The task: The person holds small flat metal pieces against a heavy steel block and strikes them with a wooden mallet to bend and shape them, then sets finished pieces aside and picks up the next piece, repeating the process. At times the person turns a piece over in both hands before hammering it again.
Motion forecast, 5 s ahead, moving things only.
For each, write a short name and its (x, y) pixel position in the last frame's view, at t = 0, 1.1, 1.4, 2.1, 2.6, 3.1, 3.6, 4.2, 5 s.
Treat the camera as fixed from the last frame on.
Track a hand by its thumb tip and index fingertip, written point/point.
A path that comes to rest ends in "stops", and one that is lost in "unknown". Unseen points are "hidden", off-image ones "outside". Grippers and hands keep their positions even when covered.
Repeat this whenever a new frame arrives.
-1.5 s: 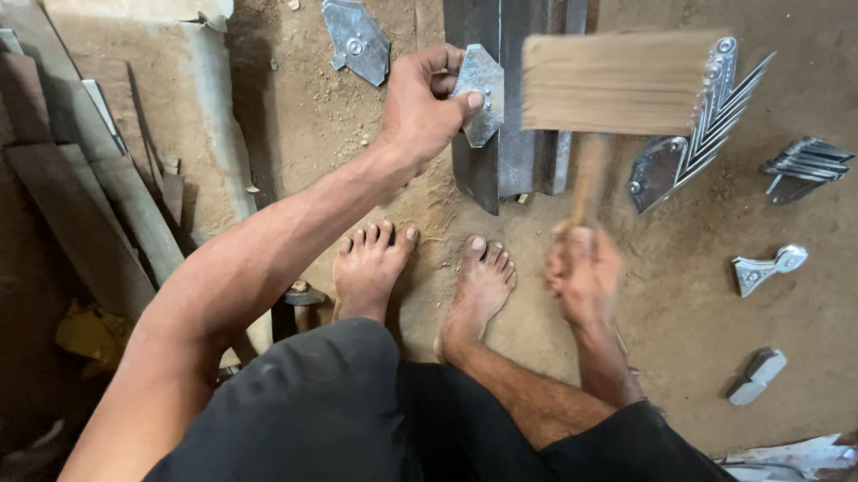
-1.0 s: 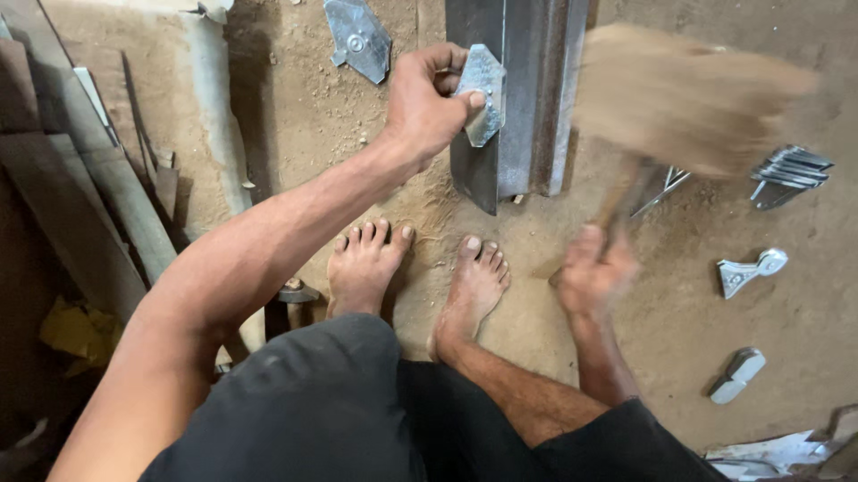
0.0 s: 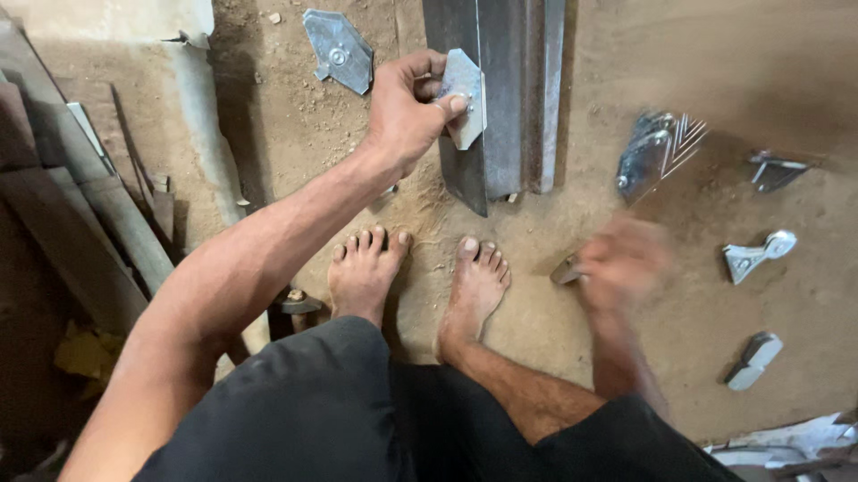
wooden mallet: (731, 74) (702, 74) (694, 74) (766, 87) (617, 117) (617, 117) (682, 131) (686, 95) (808, 172)
small riveted metal plate: (464, 99) (472, 98) (466, 99) (472, 97) (487, 95) (494, 158) (468, 77) (463, 79) (462, 89)
left hand: (461, 99)/(462, 75) (473, 103)/(468, 85) (472, 102)/(464, 86) (471, 101)/(463, 85) (479, 125)/(496, 92) (481, 145)/(492, 126) (459, 72)/(464, 52) (458, 73)/(461, 54) (456, 87)/(459, 68)
right hand: (632, 233)/(613, 222) (769, 306)/(723, 281) (598, 227)/(585, 224) (647, 219)/(615, 224) (580, 228)/(604, 220) (533, 213)/(561, 180) (592, 234)/(615, 221) (605, 240)/(610, 220) (666, 236)/(642, 221)

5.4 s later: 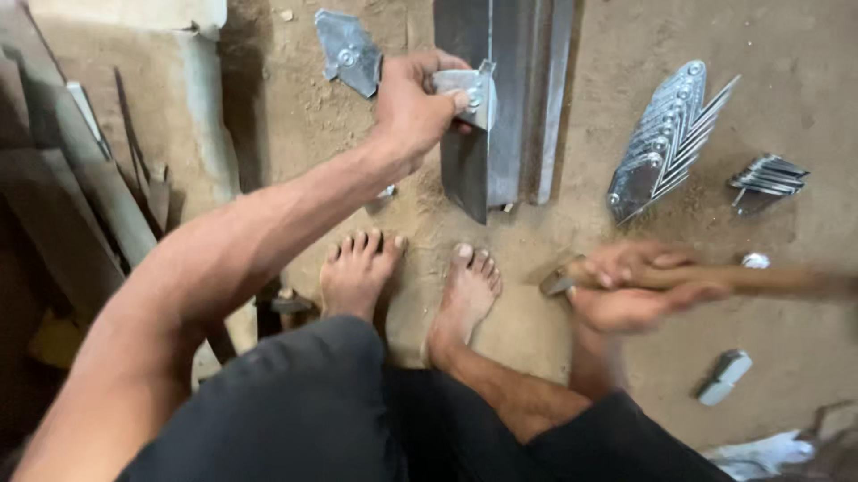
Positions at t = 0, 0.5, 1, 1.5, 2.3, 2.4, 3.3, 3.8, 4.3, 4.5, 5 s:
wooden mallet: (791, 283) (666, 128) (636, 173) (633, 172) (818, 349) (781, 308) (598, 100) (613, 123) (628, 146) (684, 134) (719, 92)
small riveted metal plate: (471, 98) (473, 94) (476, 108) (480, 123) (483, 113) (485, 115) (475, 114) (476, 119) (487, 116) (464, 107) (465, 106)
left hand: (464, 93)/(471, 73) (476, 91)/(480, 68) (488, 259)/(542, 215) (466, 137)/(474, 132) (472, 118)/(477, 114) (472, 119)/(479, 114) (468, 119)/(473, 113) (469, 122)/(467, 110) (479, 125)/(481, 110) (461, 112)/(449, 103) (463, 112)/(449, 105)
right hand: (659, 272)/(631, 257) (585, 234)/(591, 247) (509, 260)/(514, 242) (602, 230)/(644, 225) (685, 320)/(668, 297) (742, 378)/(707, 352) (617, 229)/(593, 228) (735, 352)/(749, 327) (579, 247)/(575, 267) (634, 259)/(607, 262) (611, 214)/(583, 222)

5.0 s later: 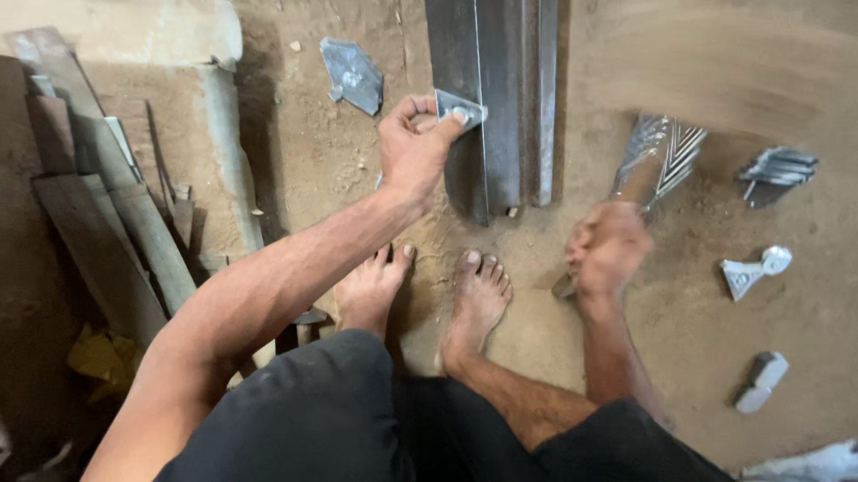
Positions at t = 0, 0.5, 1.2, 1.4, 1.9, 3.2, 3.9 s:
wooden mallet: (711, 78) (606, 144) (597, 151) (599, 151) (595, 153) (561, 123) (683, 143)
small riveted metal plate: (460, 112) (359, 108) (361, 186) (361, 186) hidden hidden hidden
small riveted metal plate: (351, 76) (351, 76) (351, 76) (358, 80) (426, 123) (461, 124) (467, 123)
left hand: (458, 119)/(445, 113) (371, 128)/(358, 109) (363, 87)/(323, 30) (354, 94)/(325, 32) (421, 126)/(418, 104) (460, 124)/(464, 101) (468, 124)/(469, 101)
right hand: (617, 209)/(589, 219) (579, 238)/(574, 258) (565, 239)/(587, 231) (566, 242)/(586, 234) (545, 227)/(575, 204) (553, 252)/(531, 264) (584, 254)/(575, 256)

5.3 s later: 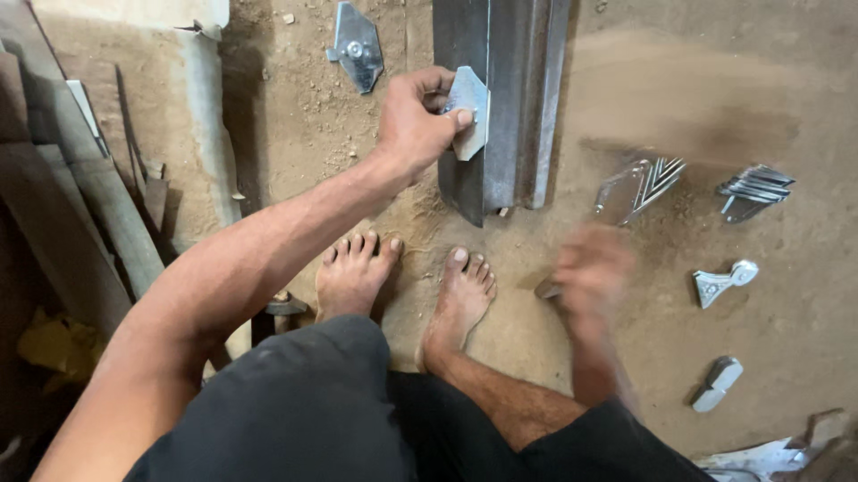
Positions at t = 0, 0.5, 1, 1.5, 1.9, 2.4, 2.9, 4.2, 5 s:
wooden mallet: (681, 100) (795, 322) (797, 300) (776, 296) (752, 248) (596, 150) (596, 150) (791, 345) (676, 189)
small riveted metal plate: (466, 112) (467, 114) (466, 114) (464, 114) (464, 115) (468, 135) (472, 156) (467, 109) (465, 109)
left hand: (468, 113)/(471, 88) (466, 114)/(470, 93) (474, 115)/(465, 98) (474, 111)/(458, 101) (470, 113)/(461, 99) (481, 229)/(522, 202) (457, 156)/(461, 136) (458, 106)/(464, 87) (461, 103)/(467, 83)
right hand: (615, 235)/(580, 234) (721, 309)/(643, 288) (757, 326)/(687, 312) (709, 312)/(639, 288) (626, 265)/(583, 258) (534, 263)/(558, 235) (520, 225)/(559, 208) (666, 311)/(666, 291) (574, 262)/(576, 246)

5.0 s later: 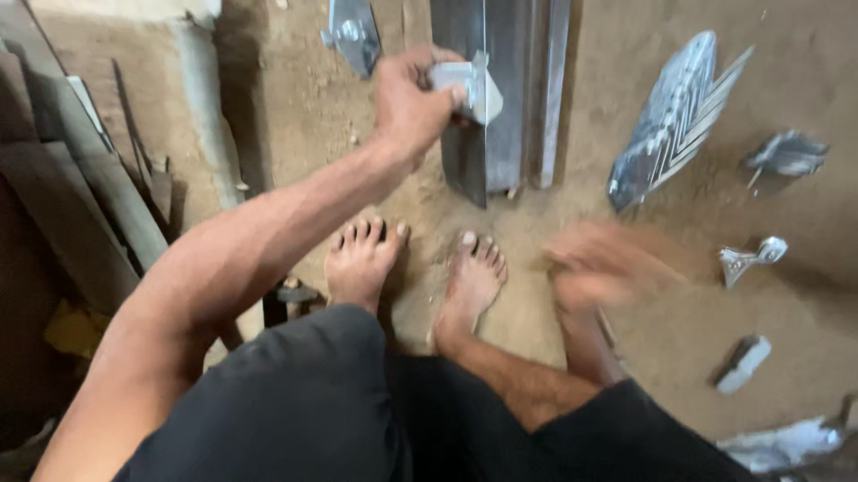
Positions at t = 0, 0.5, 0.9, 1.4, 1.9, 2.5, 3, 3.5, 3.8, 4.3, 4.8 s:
wooden mallet: (697, 168) (651, 105) (599, 122) (599, 122) (705, 142) (566, 74) (773, 120) (695, 119) (644, 105) (779, 314) (593, 92)
small riveted metal plate: (469, 91) (470, 91) (471, 103) (473, 119) (476, 98) (466, 100) (474, 99) (473, 97) (479, 88) (463, 91) (425, 77)
left hand: (466, 85)/(470, 64) (471, 84)/(474, 63) (502, 231)/(549, 209) (463, 135)/(467, 129) (465, 100)/(467, 101) (465, 103)/(470, 96) (463, 103)/(466, 101) (464, 102)/(466, 91) (478, 99)/(481, 79) (461, 91)/(445, 86) (420, 85)/(410, 63)
right hand: (585, 249)/(588, 232) (587, 212)/(601, 211) (520, 243)/(537, 226) (565, 196)/(594, 180) (586, 243)/(586, 236) (573, 211)/(575, 208) (606, 205)/(595, 199) (584, 213)/(598, 219) (596, 219)/(594, 237) (599, 237)/(592, 234) (578, 206)/(555, 232)

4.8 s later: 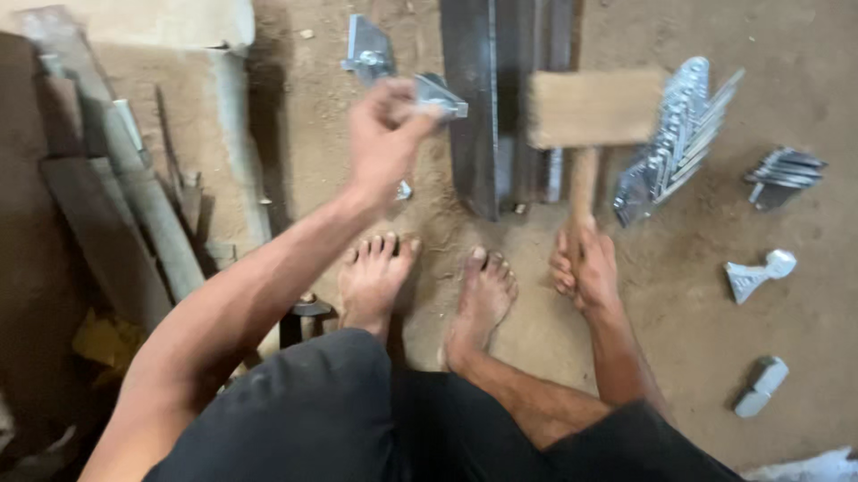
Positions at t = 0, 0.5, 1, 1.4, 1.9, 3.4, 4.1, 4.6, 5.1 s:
wooden mallet: (594, 114) (600, 146) (599, 145) (606, 139) (582, 126) (815, 324) (802, 236) (801, 261) (800, 292)
small riveted metal plate: (437, 100) (373, 176) (371, 177) hidden hidden hidden hidden hidden hidden
small riveted metal plate: (369, 51) (369, 51) (372, 35) (452, 117) (471, 122) stops
left hand: (432, 109)/(423, 89) (378, 161)/(364, 148) (368, 50)/(346, 1) (452, 112)/(446, 76) (469, 126)/(476, 108) (477, 124)/(480, 107) (473, 122)/(477, 115) stops
right hand: (583, 222)/(562, 247) (563, 234)/(581, 233) (569, 230)/(594, 217) (587, 250)/(598, 236) (573, 241)/(544, 250) (697, 309)/(660, 282) (637, 281)/(617, 281) (793, 336)/(729, 322) (643, 294)/(597, 278)

